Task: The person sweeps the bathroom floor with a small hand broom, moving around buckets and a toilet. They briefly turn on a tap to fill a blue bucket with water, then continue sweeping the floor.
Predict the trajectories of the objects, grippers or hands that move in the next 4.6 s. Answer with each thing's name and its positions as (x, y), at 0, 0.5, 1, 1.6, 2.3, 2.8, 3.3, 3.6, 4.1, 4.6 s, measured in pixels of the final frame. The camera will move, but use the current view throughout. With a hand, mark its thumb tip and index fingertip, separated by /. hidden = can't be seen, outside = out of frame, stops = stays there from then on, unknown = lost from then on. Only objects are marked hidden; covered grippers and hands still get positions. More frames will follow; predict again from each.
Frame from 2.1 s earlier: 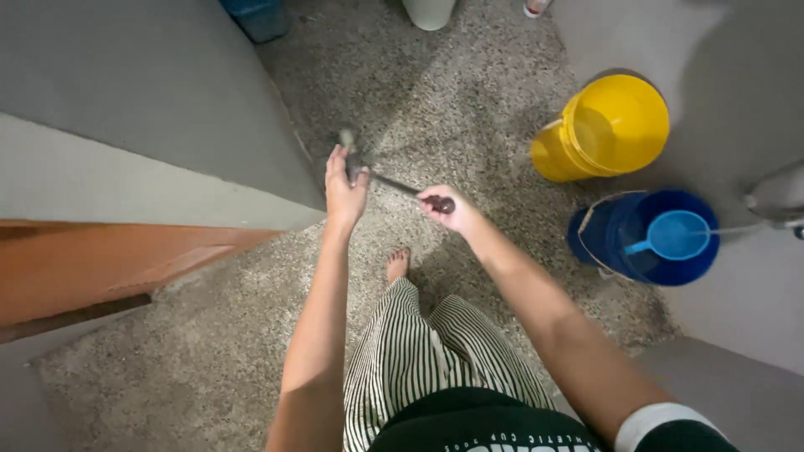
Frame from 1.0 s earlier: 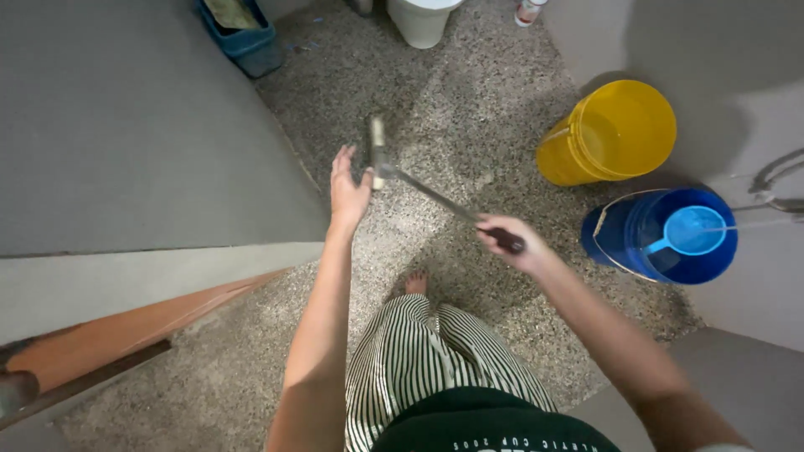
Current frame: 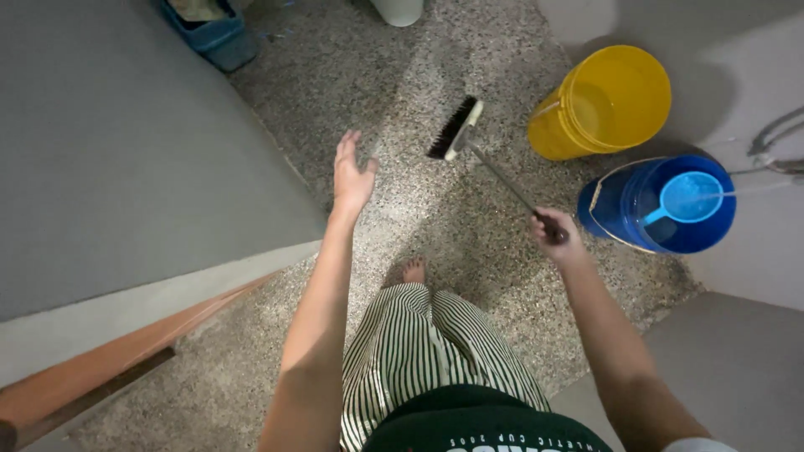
long-handled broom with black bristles: (498, 176) (446, 182) (373, 122) (501, 164) (419, 196) (446, 172) (541, 210) (492, 217) (464, 237) (587, 247)
left hand: (374, 158)/(357, 131) (376, 153)/(360, 126) (347, 152)/(328, 130) (386, 156)/(374, 130) (379, 158)/(366, 137) (379, 171)/(364, 145) (414, 167)/(400, 142) (413, 163)/(400, 140) (417, 189)/(405, 163) (466, 227)/(451, 202)
right hand: (541, 207)/(540, 213) (495, 213)/(486, 208) (408, 144)/(413, 145) (549, 205)/(547, 213) (458, 231)/(452, 228) (492, 192)/(484, 197) (576, 248)/(574, 250) (528, 263)/(519, 254) (503, 258)/(499, 259) (622, 271)/(621, 273)

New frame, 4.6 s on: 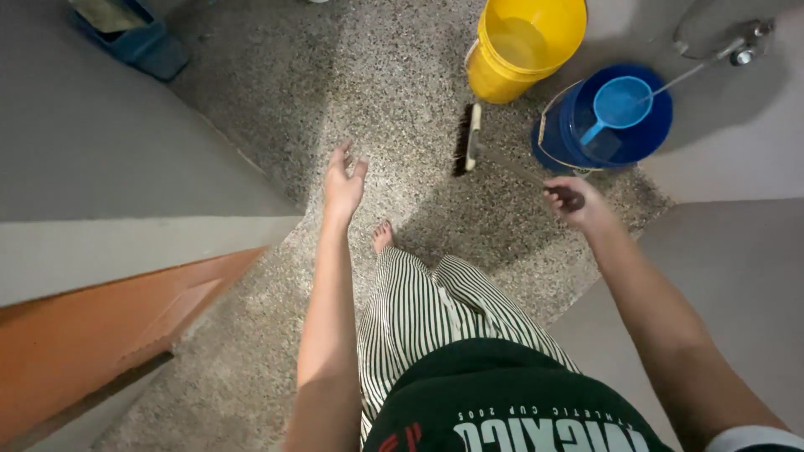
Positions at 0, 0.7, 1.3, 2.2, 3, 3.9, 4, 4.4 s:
long-handled broom with black bristles: (510, 166) (395, 221) (530, 180) (380, 265) (532, 216) (562, 228) (588, 222) (588, 248)
left hand: (364, 158)/(347, 137) (363, 204)/(342, 187) (382, 196)/(362, 177) (324, 242)/(304, 223) (409, 226)/(391, 205) (498, 245)/(476, 225) (501, 249)/(478, 229) (492, 261)/(469, 240)
right hand: (546, 182)/(546, 185) (436, 223)/(441, 226) (573, 187)/(572, 190) (415, 255)/(419, 258) (554, 242)/(553, 238) (620, 233)/(611, 236) (639, 228)/(634, 232) (629, 266)/(620, 257)

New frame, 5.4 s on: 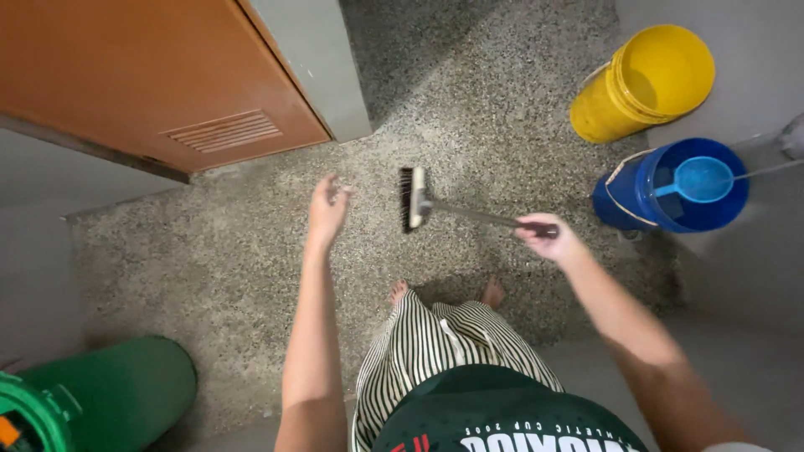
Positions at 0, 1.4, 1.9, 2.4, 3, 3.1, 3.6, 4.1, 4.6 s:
long-handled broom with black bristles: (474, 215) (347, 211) (434, 182) (296, 214) (314, 190) (332, 190) (286, 220) (223, 260) (347, 212)
left hand: (348, 187)/(333, 172) (241, 237)/(226, 226) (253, 212)/(237, 200) (203, 189)/(189, 175) (161, 196)/(148, 182) (162, 194)/(149, 179) (169, 210)/(158, 195) (131, 249)/(120, 235) (133, 247)/(123, 233)
right hand: (526, 218)/(523, 223) (375, 209)/(379, 210) (461, 193)/(465, 193) (334, 228)/(336, 218) (353, 188)/(351, 196) (370, 186)/(369, 196) (316, 244)/(316, 238) (254, 254)/(260, 255) (372, 223)/(376, 224)

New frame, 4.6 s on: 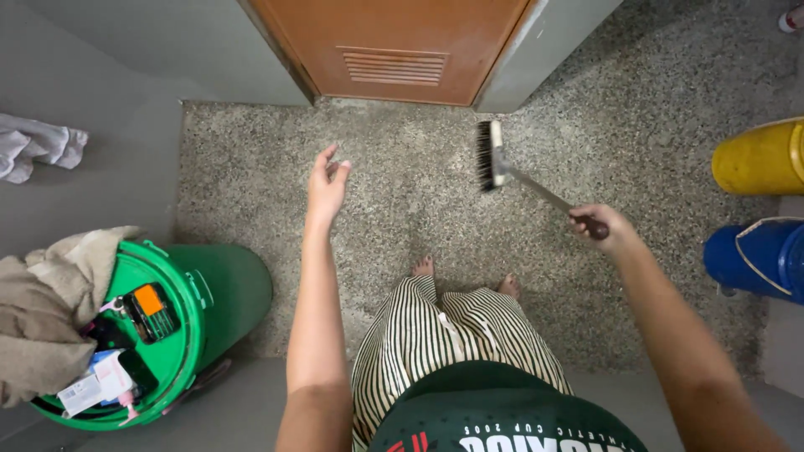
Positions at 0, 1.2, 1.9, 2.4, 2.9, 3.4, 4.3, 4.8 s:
long-handled broom with black bristles: (539, 190) (483, 191) (367, 232) (331, 231) (463, 179) (456, 203) (549, 210) (458, 201)
left hand: (346, 164)/(334, 145) (280, 186)/(264, 172) (261, 217)/(243, 205) (255, 241)/(237, 230) (280, 211)/(263, 199) (304, 192)/(288, 178) (363, 155)/(352, 139) (378, 156)/(369, 138)
right hand: (569, 209)/(568, 211) (537, 195)/(531, 201) (418, 239)/(409, 238) (363, 222)/(365, 224) (520, 180)/(515, 189) (498, 223)/(501, 228) (601, 228)/(596, 235) (502, 227)/(489, 222)

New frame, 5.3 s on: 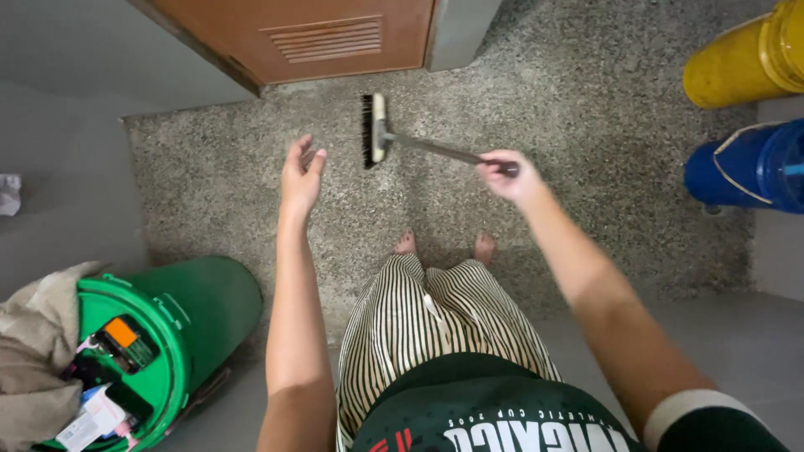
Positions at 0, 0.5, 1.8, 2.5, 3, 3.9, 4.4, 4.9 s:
long-handled broom with black bristles: (435, 148) (579, 150) (657, 167) (558, 153) (607, 120) (575, 162) (581, 155) (689, 171)
left hand: (322, 151)/(309, 134) (391, 132)/(378, 113) (503, 101)/(482, 80) (494, 108)/(475, 88) (461, 131)/(442, 115) (508, 95)/(489, 74) (502, 104)/(482, 84) (520, 107)/(502, 85)
right hand: (489, 155)/(484, 162) (602, 176)/(606, 179) (710, 187)/(707, 192) (606, 166)/(607, 168) (667, 122)/(668, 125) (624, 178)/(623, 180) (640, 167)/(639, 172) (703, 196)/(705, 199)

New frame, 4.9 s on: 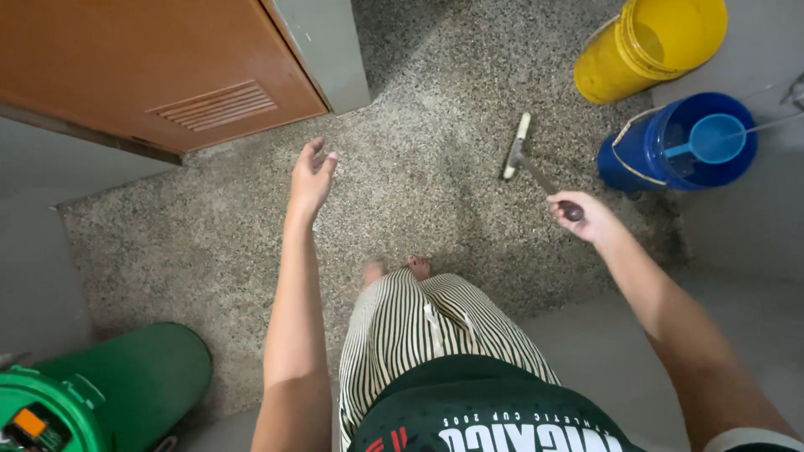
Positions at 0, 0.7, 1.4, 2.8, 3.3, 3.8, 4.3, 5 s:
long-handled broom with black bristles: (538, 177) (358, 207) (526, 200) (602, 232) (543, 225) (600, 241) (613, 230) (526, 168)
left hand: (334, 155)/(320, 138) (323, 144)/(312, 126) (360, 148)/(354, 130) (457, 143)/(450, 124) (484, 144)/(476, 124) (488, 143)/(478, 123) (480, 149)/(471, 129) (455, 158)/(441, 141)
right hand: (554, 198)/(557, 201) (400, 227)/(405, 229) (550, 224)/(551, 227) (618, 258)/(621, 261) (577, 261)/(577, 263) (634, 268)/(632, 274) (627, 264)/(631, 265) (555, 191)/(553, 192)

